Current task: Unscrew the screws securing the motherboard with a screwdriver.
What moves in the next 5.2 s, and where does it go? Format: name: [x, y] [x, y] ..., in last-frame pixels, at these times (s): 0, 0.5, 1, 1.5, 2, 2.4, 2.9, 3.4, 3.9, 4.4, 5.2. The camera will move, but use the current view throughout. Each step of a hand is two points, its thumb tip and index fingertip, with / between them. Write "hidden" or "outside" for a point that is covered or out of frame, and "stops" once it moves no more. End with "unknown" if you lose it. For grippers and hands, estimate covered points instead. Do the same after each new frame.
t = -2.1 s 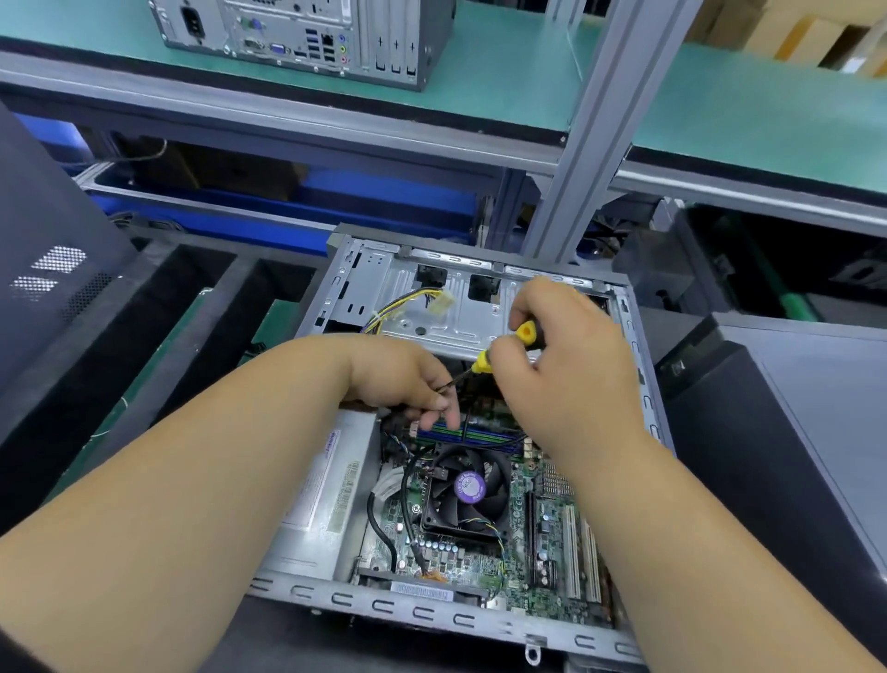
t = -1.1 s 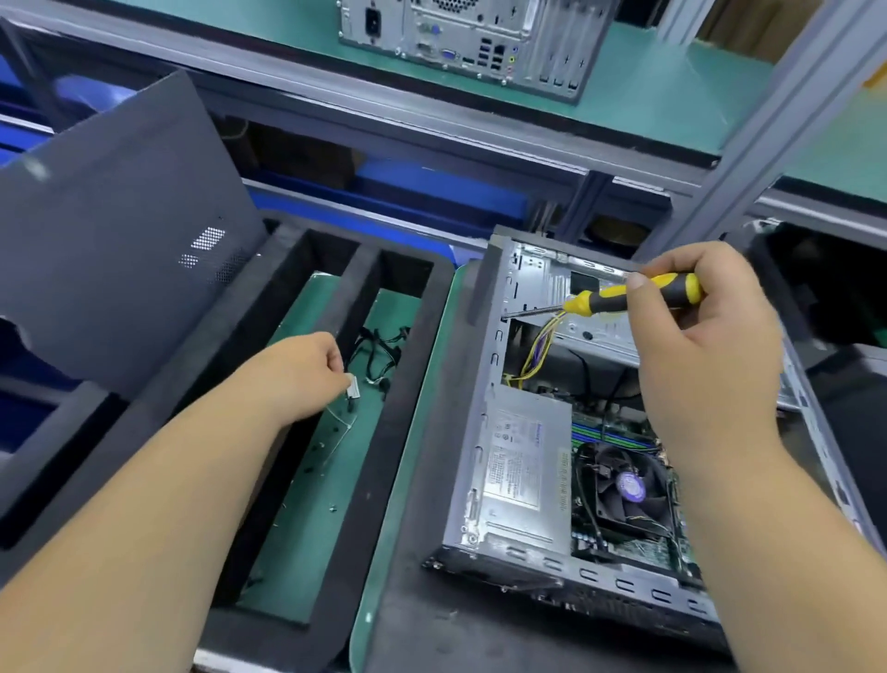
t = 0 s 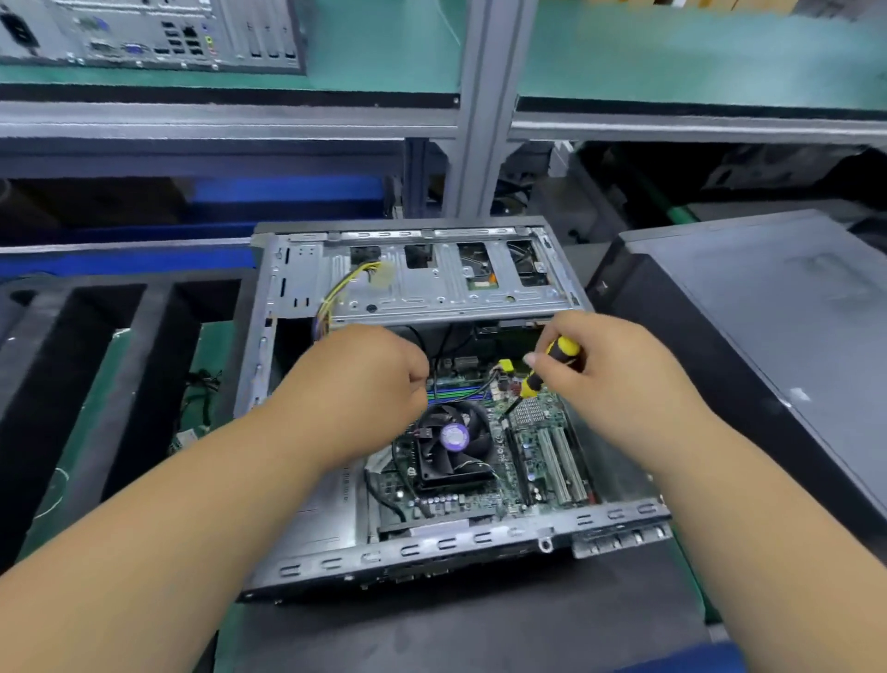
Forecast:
yellow and black screwdriver: [538, 377] [571, 420] [577, 442] [570, 473] [565, 479] [564, 479] [561, 476] [565, 482] [568, 484] [570, 487] [582, 499]
left hand: [406, 380]/[376, 393] [535, 424]/[523, 372] [513, 402]/[529, 399] [537, 449]/[541, 438] [532, 449]/[543, 444] [530, 457]/[541, 451] [546, 491]/[563, 485] [559, 500]/[582, 499] [562, 503]/[575, 495] [564, 507]/[579, 499] [573, 506]/[582, 490]
right hand: [527, 355]/[547, 366] [555, 404]/[563, 400] [562, 436]/[572, 431] [558, 464]/[567, 459] [552, 475]/[560, 467] [542, 462]/[550, 468] [566, 465]/[544, 454] [580, 470]/[552, 465] [584, 473]/[553, 463] [582, 480]/[553, 467] [597, 490]/[567, 488]

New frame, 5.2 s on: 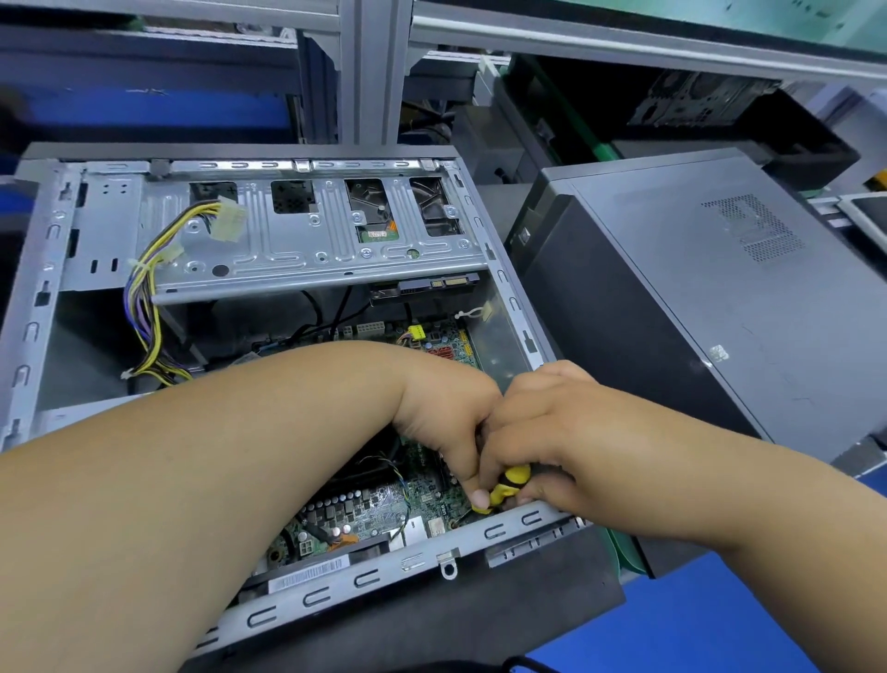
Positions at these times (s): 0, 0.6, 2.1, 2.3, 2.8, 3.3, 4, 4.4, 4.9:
yellow and black screwdriver: [496, 494] [494, 485] [500, 488] [497, 472] [501, 486] [501, 486] [494, 480] [496, 474] [494, 470]
left hand: [487, 500]/[499, 476] [495, 494]/[505, 476] [495, 492]/[499, 467] [508, 494]/[501, 460] [504, 501]/[507, 473] [498, 489]/[512, 467] [486, 476]/[486, 456] [485, 485]/[489, 458] [505, 498]/[506, 468]
right hand: [512, 487]/[477, 488] [509, 452]/[505, 451] [522, 451]/[472, 464] [511, 460]/[503, 439] [510, 478]/[491, 450] [525, 456]/[480, 463] [503, 457]/[471, 450] [496, 458]/[477, 443] [481, 458]/[491, 434]

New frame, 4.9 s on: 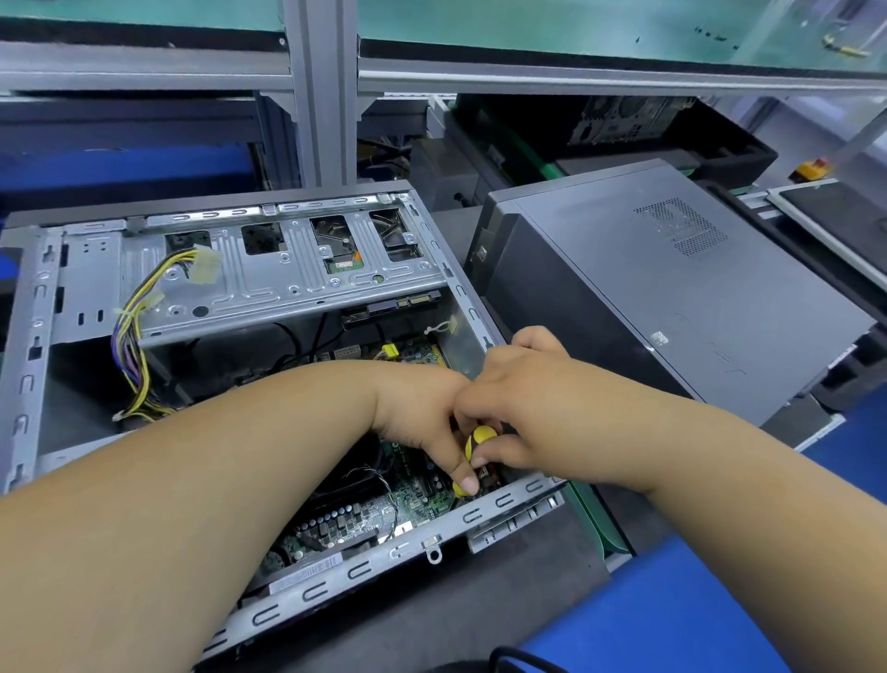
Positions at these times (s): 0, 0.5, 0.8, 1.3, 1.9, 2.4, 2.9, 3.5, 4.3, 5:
yellow and black screwdriver: [468, 463] [466, 458] [459, 467] [459, 468] [456, 470] [455, 467] [454, 468] [452, 467] [477, 389] [396, 248]
small metal screw: hidden hidden hidden hidden [431, 519] [431, 518] [428, 519] [428, 516] [429, 446] hidden
left hand: [482, 489]/[480, 461] [479, 490]/[491, 464] [455, 477]/[474, 458] [453, 484]/[473, 464] [436, 475]/[455, 442] [426, 464]/[452, 439] [425, 460]/[451, 440] [421, 460]/[445, 444] [420, 454]/[425, 441] [181, 328]/[151, 332]
right hand: [454, 451]/[462, 431] [455, 454]/[453, 433] [468, 439]/[437, 432] [463, 445]/[443, 435] [450, 462]/[444, 444] [447, 462]/[449, 443] [446, 459]/[446, 440] [444, 459]/[440, 440] [488, 376]/[480, 366] [443, 213]/[437, 222]

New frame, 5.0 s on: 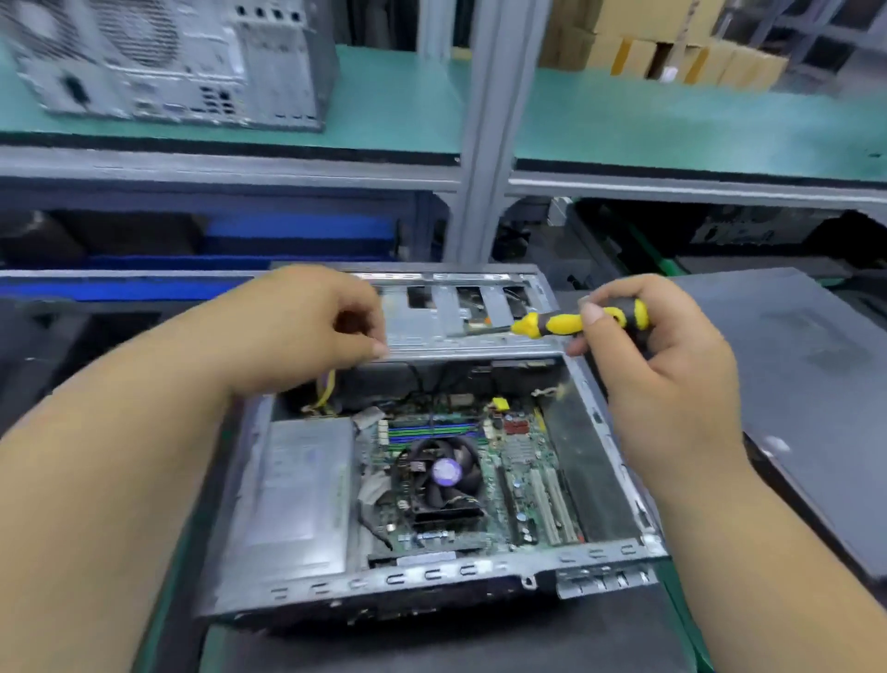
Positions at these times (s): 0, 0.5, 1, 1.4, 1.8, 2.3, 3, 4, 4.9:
yellow and black screwdriver: [552, 323] [314, 328] [457, 358] [545, 458] [588, 474] [582, 498] [581, 508] [595, 505] [591, 514]
left hand: [392, 353]/[375, 353] [89, 552]/[75, 552] [210, 406]/[204, 413] [502, 442]/[511, 426] [542, 451]/[535, 452] [519, 480]/[522, 477] [525, 485]/[518, 489] [591, 518]/[599, 502] [585, 526]/[573, 512]
right hand: [591, 305]/[584, 310] [353, 306]/[345, 306] [463, 306]/[487, 329] [535, 443]/[536, 426] [585, 462]/[572, 458] [577, 485]/[561, 483] [577, 502]/[558, 493] [585, 491]/[571, 475] [597, 500]/[575, 493]

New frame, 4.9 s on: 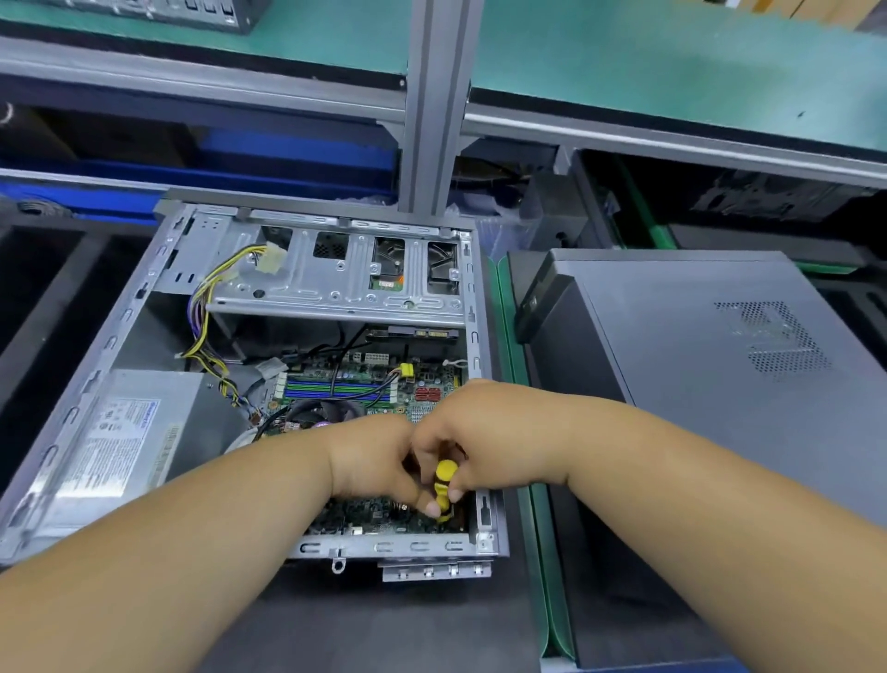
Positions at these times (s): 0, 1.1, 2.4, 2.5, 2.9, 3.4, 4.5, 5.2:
left hand: [440, 509]/[438, 493] [454, 507]/[437, 499] [445, 502]/[456, 488] [447, 503]/[447, 483] stops
right hand: [444, 489]/[423, 480] [426, 467]/[449, 445] [433, 472]/[439, 453] [438, 470]/[430, 455] [429, 470]/[434, 456] [442, 472]/[431, 463] [433, 473]/[409, 462] [435, 475]/[409, 464]

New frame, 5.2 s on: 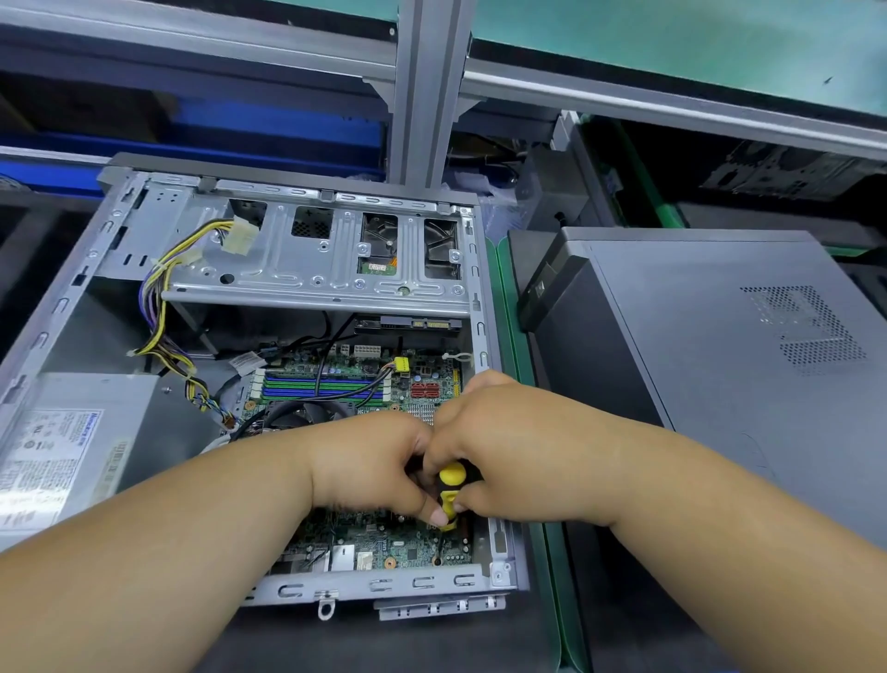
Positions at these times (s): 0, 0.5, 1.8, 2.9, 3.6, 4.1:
yellow and black screwdriver: [448, 509] [447, 512] [458, 521] [454, 530] [444, 521] [452, 524]
left hand: [449, 516]/[444, 499] [448, 519]/[444, 502] [455, 532]/[456, 522] [453, 541]/[457, 540] [449, 536]/[443, 518] [449, 531]/[449, 520]
right hand: [440, 493]/[408, 479] [439, 495]/[408, 481] [434, 511]/[445, 495] [437, 515]/[458, 496] [433, 517]/[436, 491] [438, 525]/[424, 491]

